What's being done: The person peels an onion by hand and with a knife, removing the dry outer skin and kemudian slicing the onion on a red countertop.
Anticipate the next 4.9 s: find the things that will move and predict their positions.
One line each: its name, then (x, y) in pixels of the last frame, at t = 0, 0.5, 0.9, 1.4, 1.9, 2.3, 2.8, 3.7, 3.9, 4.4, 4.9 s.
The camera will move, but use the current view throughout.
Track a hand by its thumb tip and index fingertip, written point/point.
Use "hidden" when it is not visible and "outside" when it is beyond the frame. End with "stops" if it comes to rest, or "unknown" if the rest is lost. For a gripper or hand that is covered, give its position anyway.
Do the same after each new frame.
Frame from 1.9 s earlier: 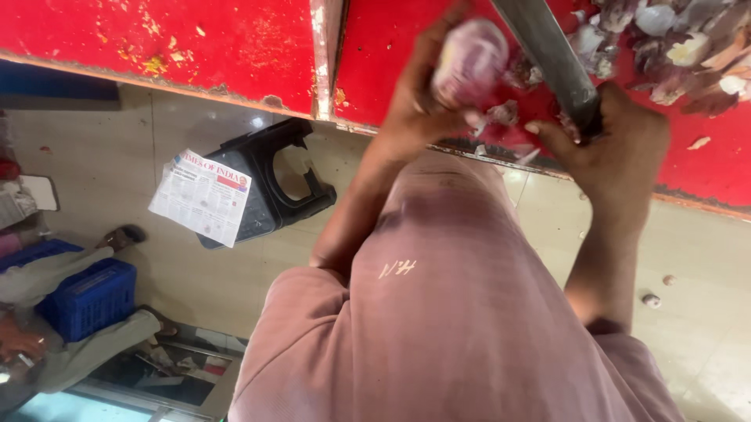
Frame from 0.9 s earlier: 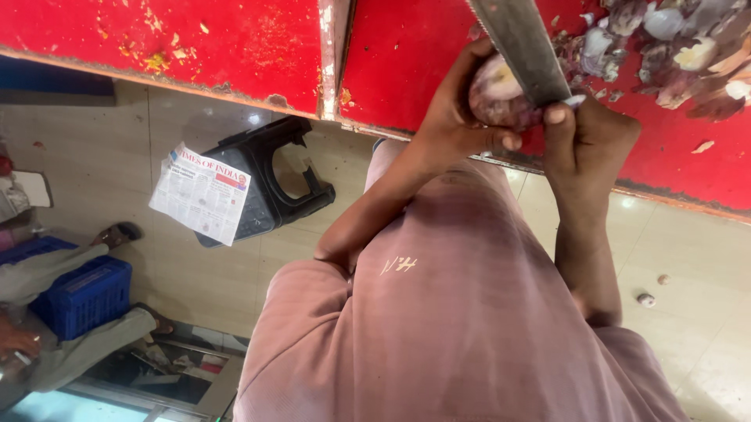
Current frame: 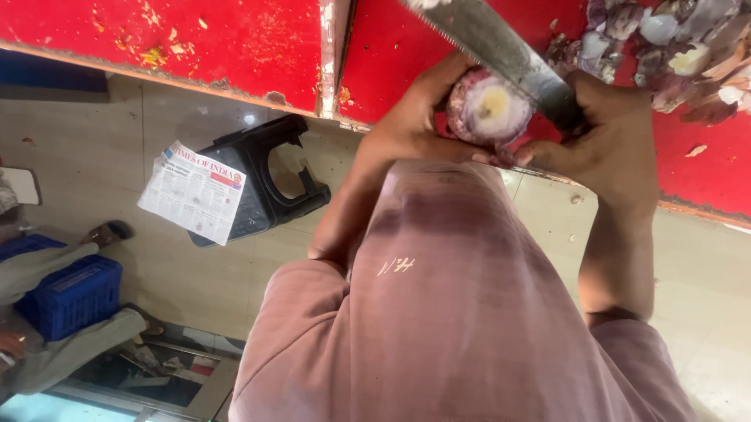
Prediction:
red onion: (489, 107) (486, 88) (464, 79) (499, 115) (488, 103) (473, 68) (500, 88) (491, 130) (496, 116) (495, 137) (492, 131)
long steel knife: (519, 64) (446, 125) (599, 52) (529, 79) (522, 64) (579, 64) (455, 96) (510, 81) (471, 120) (547, 81) (535, 88)
left hand: (478, 152)/(488, 42) (482, 161)/(496, 47) (456, 132)/(458, 28) (461, 149)/(505, 66) (488, 143)/(479, 46) (421, 105)/(451, 19) (483, 167)/(490, 65) (437, 129)/(481, 103) (448, 143)/(498, 109) (475, 185)/(506, 93) (484, 170)/(506, 95)
right hand: (514, 152)/(571, 128) (497, 140)/(532, 158) (546, 133)/(579, 137) (518, 155)/(523, 138) (526, 121)/(527, 146) (531, 114)/(571, 128) (492, 138)/(524, 139) (505, 168)/(563, 138) (484, 168)/(544, 151) (532, 157)/(538, 141) (512, 151)/(533, 147)

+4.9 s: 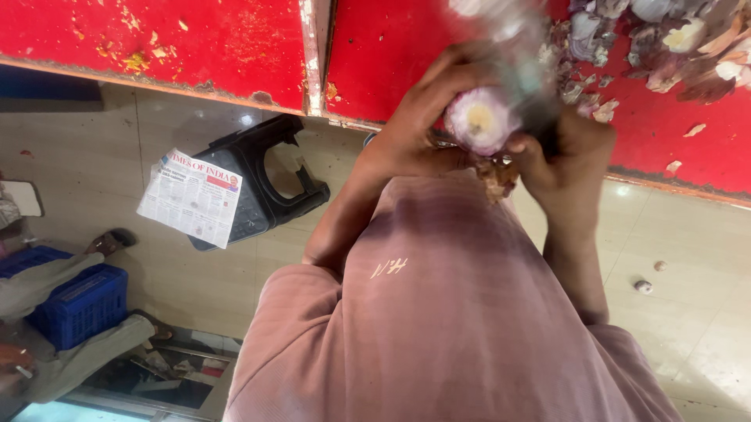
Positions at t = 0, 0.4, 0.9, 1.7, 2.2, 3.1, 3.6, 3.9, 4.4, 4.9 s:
red onion: (482, 120) (486, 115) (474, 102) (494, 94) (489, 84) (491, 105) (504, 74) (499, 89) (504, 97) (484, 91)
long steel knife: (524, 73) (512, 63) (494, 61) (495, 56) (483, 64) (496, 67) (487, 56) (556, 36) (552, 40) (511, 47)
left hand: (477, 159)/(494, 81) (488, 165)/(489, 68) (508, 153)/(471, 49) (501, 133)/(483, 57) (499, 131)/(508, 72) (482, 111)/(498, 85) (493, 106)/(501, 63) (501, 109)/(500, 57) (510, 122)/(511, 65) (503, 111)/(492, 57)
right hand: (504, 139)/(526, 134) (499, 136)/(550, 124) (506, 114)/(522, 134) (523, 104)/(530, 131) (520, 103)/(514, 126) (496, 119)/(524, 115) (484, 116)/(505, 117) (548, 96)/(535, 106) (503, 117)/(544, 104) (501, 108)/(516, 122)

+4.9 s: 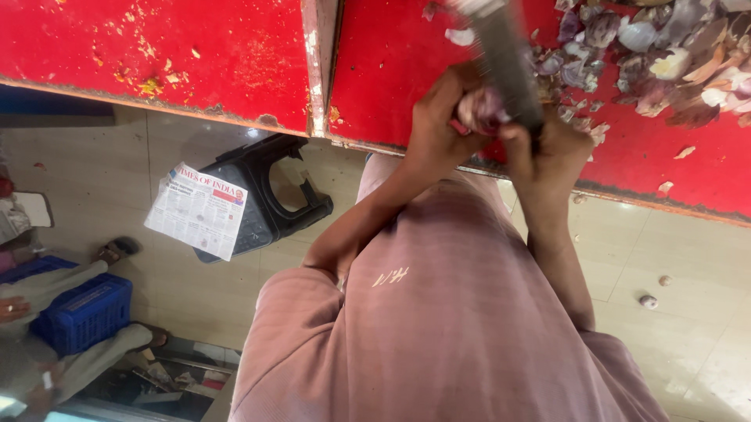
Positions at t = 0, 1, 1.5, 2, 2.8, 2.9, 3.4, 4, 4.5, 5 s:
red onion: (482, 109) (487, 116) (487, 103) (509, 106) (472, 67) (488, 85) (492, 115) (494, 100) (494, 83) (491, 103)
long steel knife: (508, 68) (499, 61) (554, 64) (544, 61) (574, 59) (561, 57) (508, 60) (535, 56) (414, 135) (545, 64)
left hand: (501, 129)/(489, 78) (494, 123)/(489, 87) (488, 116)/(469, 68) (502, 124)/(505, 107) (482, 93)/(449, 49) (499, 105)/(470, 55) (504, 120)/(493, 82) (502, 110)/(495, 71) (490, 102)/(492, 68) (503, 121)/(499, 69)
right hand: (498, 126)/(513, 139) (514, 109)/(527, 133) (507, 138)/(543, 134) (512, 129)/(527, 123) (516, 123)/(556, 124) (507, 126)/(548, 115) (507, 123)/(527, 132) (499, 132)/(544, 124) (481, 153)/(496, 158) (507, 132)/(541, 116)

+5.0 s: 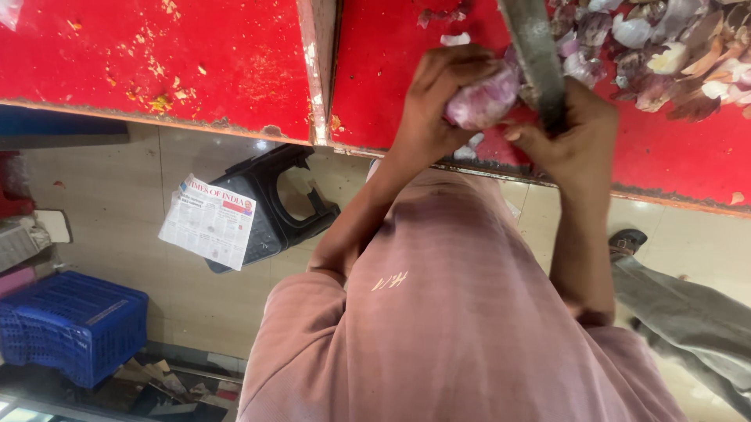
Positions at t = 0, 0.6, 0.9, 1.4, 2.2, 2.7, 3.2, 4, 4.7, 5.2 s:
red onion: (483, 97) (430, 57) (465, 94) (502, 120) (490, 68) (496, 96) (498, 103) (487, 159) (487, 170) (458, 112)
long steel knife: (536, 56) (398, 125) (543, 64) (541, 62) (552, 43) (556, 52) (482, 97) (474, 181) (471, 166) (444, 221)
left hand: (497, 115)/(490, 63) (438, 77)/(418, 36) (484, 116)/(461, 63) (505, 129)/(512, 94) (494, 100)/(481, 45) (498, 125)/(499, 67) (493, 139)/(497, 79) (482, 127)/(524, 139) (498, 160)/(517, 135) (447, 81)/(482, 102)
right hand: (501, 126)/(536, 109) (449, 162)/(479, 158) (492, 124)/(542, 113) (511, 139)/(544, 116) (573, 100)/(552, 120) (529, 134)/(557, 113) (510, 133)/(542, 143) (500, 200)/(556, 156) (503, 207)/(542, 155) (479, 219)/(510, 204)

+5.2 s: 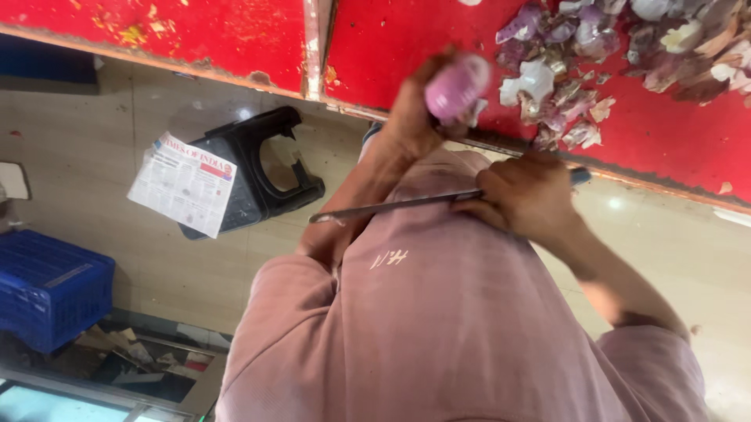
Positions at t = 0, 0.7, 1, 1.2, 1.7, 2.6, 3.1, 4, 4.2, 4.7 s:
red onion: (456, 87) (489, 90) (482, 103) (480, 104) (472, 58) (461, 46) (444, 41) (454, 46) stops
long steel knife: (434, 199) (451, 91) (552, 30) (491, 65) (522, 49) (483, 47) (476, 61) (481, 50) (473, 52) (471, 64)
left hand: (448, 53)/(481, 78) (470, 76)/(485, 71) (464, 84)/(478, 58) (466, 81)/(476, 57) (465, 62)/(459, 17) (472, 79)/(460, 9) (459, 71)/(444, 12) (462, 81)/(454, 29) (461, 79)/(452, 25) (457, 80)/(448, 28)
right hand: (470, 198)/(502, 186) (487, 127)/(529, 133) (565, 75)/(574, 102) (542, 101)/(550, 126) (541, 99)/(533, 109) (494, 142)/(508, 80) (498, 151)/(503, 86) (493, 140)/(502, 75) (489, 149)/(497, 88) (482, 158)/(482, 104)

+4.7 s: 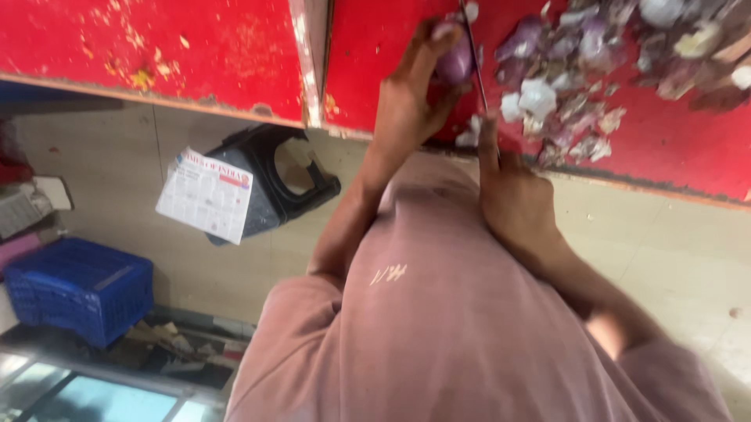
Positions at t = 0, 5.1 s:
long steel knife: (478, 68) (595, 44)
pile of onion peels: (620, 59) outside
left hand: (464, 87)/(448, 37) (737, 2)/outside

